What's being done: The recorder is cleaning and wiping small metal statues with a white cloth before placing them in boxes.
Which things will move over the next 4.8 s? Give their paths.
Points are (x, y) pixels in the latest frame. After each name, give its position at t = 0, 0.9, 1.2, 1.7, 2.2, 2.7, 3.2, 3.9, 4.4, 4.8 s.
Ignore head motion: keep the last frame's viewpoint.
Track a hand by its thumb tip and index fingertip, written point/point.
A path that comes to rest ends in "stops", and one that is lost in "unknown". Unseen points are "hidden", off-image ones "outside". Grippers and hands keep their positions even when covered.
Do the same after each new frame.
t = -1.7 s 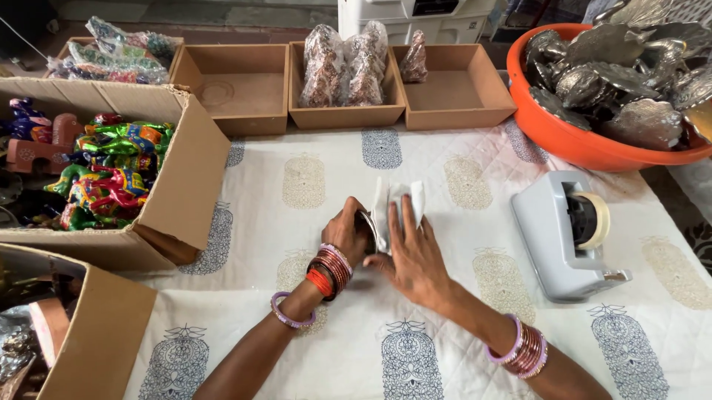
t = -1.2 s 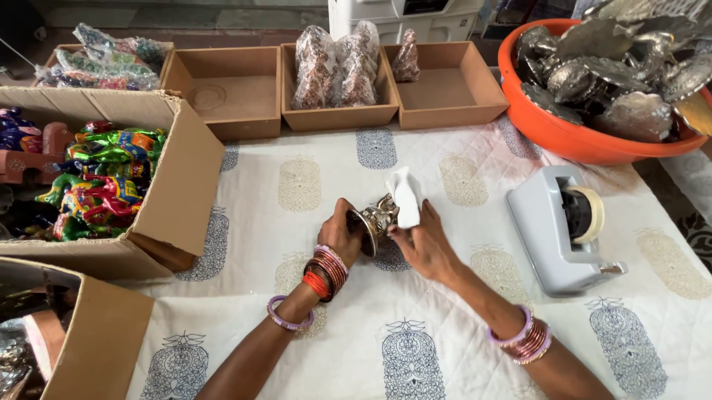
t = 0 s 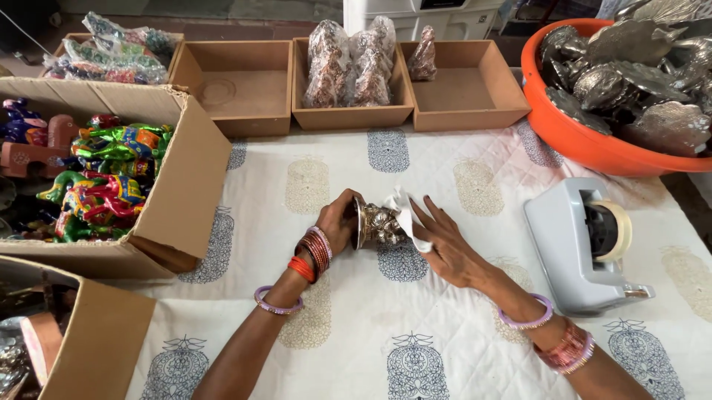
small metal statue: (380, 223) (377, 216) (376, 217) (377, 217) (376, 218) (375, 218) (365, 223) (358, 219) (364, 226) (362, 225)
white cloth: (409, 219) (397, 193) (400, 212) (400, 215) (398, 213) (398, 210) (390, 209) (380, 214) (370, 200) (374, 202)
left hand: (358, 215)/(361, 200) (366, 220)/(354, 207) (367, 219)/(355, 206) (362, 220)/(359, 200) (364, 222)/(362, 205) (356, 226)/(360, 203) (365, 220)/(359, 204) (350, 213)/(346, 199) (352, 214)/(348, 197) (358, 214)/(353, 198)
right hand: (416, 243)/(404, 213) (397, 215)/(402, 192) (396, 245)/(403, 209) (396, 245)/(400, 211) (400, 245)/(402, 215) (404, 228)/(402, 217) (399, 239)/(390, 229) (376, 271)/(378, 216) (360, 252)/(368, 193) (358, 255)/(364, 197)

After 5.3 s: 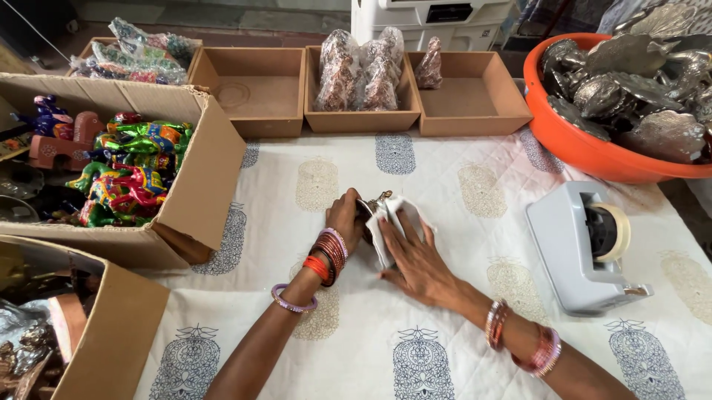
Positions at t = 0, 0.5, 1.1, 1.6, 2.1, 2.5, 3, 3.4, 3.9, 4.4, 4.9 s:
small metal statue: (374, 211) (368, 212) (368, 218) (383, 220) (370, 218) (376, 224) (384, 227) (387, 234) (375, 223) (381, 220) (375, 216)
white cloth: (393, 222) (383, 226) (390, 218) (399, 231) (395, 204) (400, 210) (431, 222) (406, 243) (393, 237) (398, 209) (389, 222)
left hand: (362, 215)/(358, 202) (363, 213)/(356, 205) (359, 216)/(362, 183) (371, 217)/(375, 210) (374, 219)/(365, 200) (376, 220)/(368, 205) (380, 222)/(375, 210) (387, 230)/(379, 219) (376, 221)/(370, 209) (376, 222)/(376, 207) (372, 217)/(371, 206)
right hand: (375, 278)/(383, 220) (375, 276)/(380, 216) (376, 269)/(385, 210) (380, 285)/(392, 234) (368, 248)/(379, 199) (380, 251)/(404, 192) (373, 282)/(403, 216) (388, 252)/(406, 197) (393, 242)/(404, 187) (405, 203)/(425, 172) (388, 222)/(417, 180)

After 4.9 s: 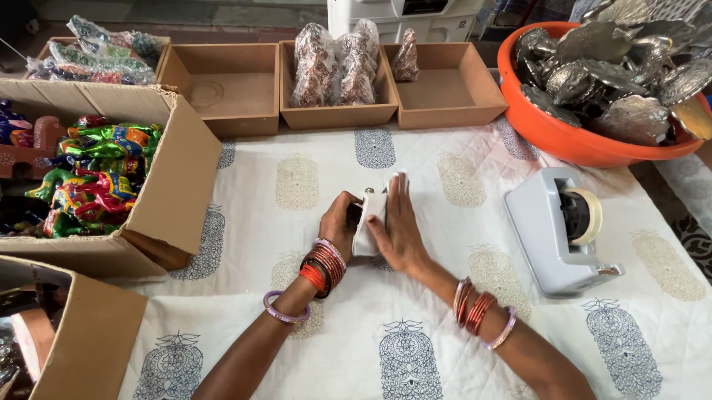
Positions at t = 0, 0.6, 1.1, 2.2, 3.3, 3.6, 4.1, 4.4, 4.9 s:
small metal statue: (359, 213) (353, 213) (351, 204) (375, 213) (383, 212) (376, 211) (374, 219) (374, 220) (379, 217)
white cloth: (373, 219) (372, 215) (367, 215) (413, 209) (414, 235) (410, 231) (405, 231) (404, 232) (409, 239)
left hand: (356, 214)/(354, 203) (356, 215)/(351, 201) (343, 217)/(348, 188) (348, 220)/(368, 204) (387, 254)/(392, 252) (375, 243)/(381, 236) (347, 233)/(366, 220) (343, 236)/(368, 223) (379, 259)/(387, 248)
right hand: (372, 219)/(400, 176) (379, 206)/(406, 172) (369, 215)/(394, 174) (402, 197)/(400, 189) (406, 205)/(405, 203) (401, 207)/(399, 202) (398, 209)/(396, 200) (398, 208)/(399, 201) (400, 209)/(396, 208)

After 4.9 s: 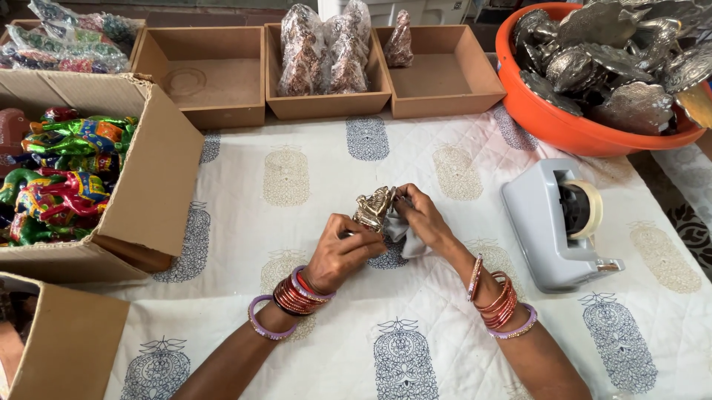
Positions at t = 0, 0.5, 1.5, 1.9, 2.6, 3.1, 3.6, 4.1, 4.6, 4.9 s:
small metal statue: (374, 211) (365, 211) (373, 206) (354, 207) (361, 214) (357, 211) (352, 217) (350, 221) stops
white cloth: (406, 232) (403, 225) (407, 229) (399, 210) (399, 213) (396, 219) (372, 194) (363, 200) (353, 214) (347, 223)
left hand: (375, 256)/(383, 244) (347, 221)/(357, 216) (378, 253)/(381, 246) (331, 211)/(332, 200) (338, 221)/(346, 211) (339, 216)/(347, 211) (334, 215)/(341, 207) (332, 216)/(338, 205) (333, 219)/(337, 205) (335, 215)/(327, 200)
right hand: (396, 201)/(392, 200) (397, 193)/(396, 192) (391, 196)/(387, 195) (392, 193)/(391, 183) (387, 198)/(390, 193) (387, 191)/(384, 186) (379, 213)/(368, 181) (373, 218)/(356, 189) (352, 206)/(332, 187) (350, 226)/(337, 199)

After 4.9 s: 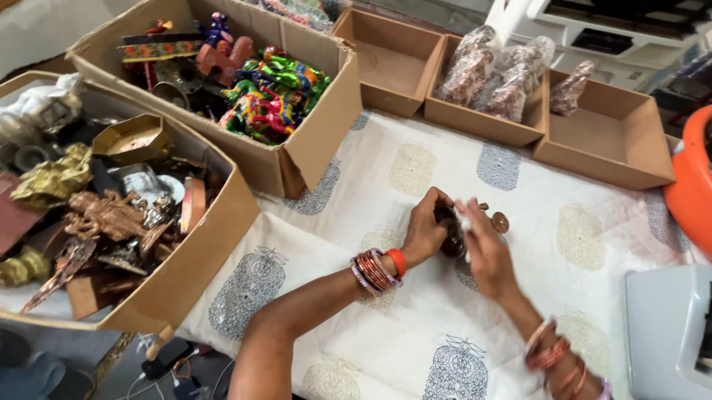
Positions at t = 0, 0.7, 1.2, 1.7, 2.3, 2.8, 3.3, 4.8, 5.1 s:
small metal statue: (458, 229) (458, 233) (476, 228) (464, 236) (465, 219) (465, 215) (458, 237) (457, 232) (462, 230)
white cloth: (465, 230) (466, 248) (467, 261) (480, 226) (481, 221) (459, 241) (489, 246) (470, 218) (470, 232)
left hand: (448, 219)/(448, 203) (451, 221)/(436, 189) (451, 227)/(455, 193) (445, 224)/(465, 217) (442, 209)/(459, 198) (442, 206)/(455, 196) (455, 231)/(462, 223) (447, 231)/(454, 210) (449, 229)/(452, 213)
right hand: (467, 233)/(463, 205) (458, 207)/(450, 182) (474, 277)/(476, 237) (492, 234)/(493, 217) (442, 270)/(468, 225) (437, 262)/(473, 213) (495, 251)/(513, 223) (482, 215)/(480, 190) (472, 246)/(478, 210)

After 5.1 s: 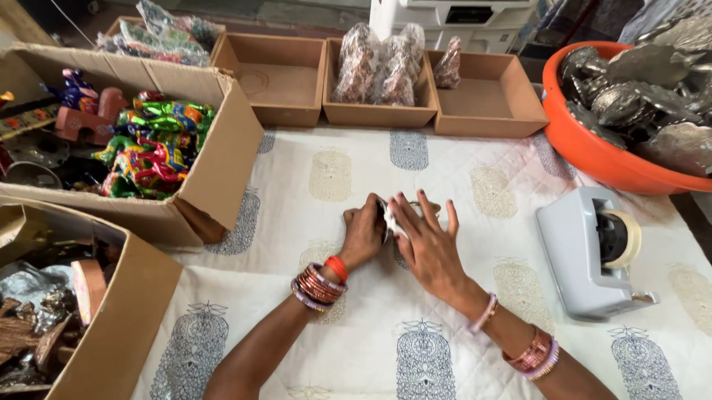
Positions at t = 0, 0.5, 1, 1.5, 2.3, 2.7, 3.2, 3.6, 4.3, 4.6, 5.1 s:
small metal statue: (392, 220) (400, 221) (380, 212) (384, 213) (396, 210) (407, 210) (409, 213) (409, 230) (414, 222) (415, 223) (406, 222)
white cloth: (394, 221) (436, 234) (379, 191) (394, 208) (402, 216) (443, 234) (443, 228) (449, 225) (430, 236) (435, 233) (425, 221)
left hand: (381, 221)/(380, 206) (375, 221)/(386, 197) (384, 214)/(364, 176) (380, 219)/(380, 183) (382, 215)/(384, 175) (371, 203)/(382, 176) (426, 197)/(403, 198) (420, 218)/(399, 217) (425, 242)/(411, 214) (421, 244)/(405, 216) (417, 237)/(397, 213)
right hand: (399, 234)/(395, 199) (459, 228)/(450, 211) (385, 206)/(392, 190) (404, 231)/(402, 201) (411, 257)/(401, 228) (467, 231)/(458, 235) (456, 228)/(451, 207) (461, 231)/(449, 215) (435, 259)/(439, 220) (430, 234)/(447, 196) (425, 226)/(439, 180)

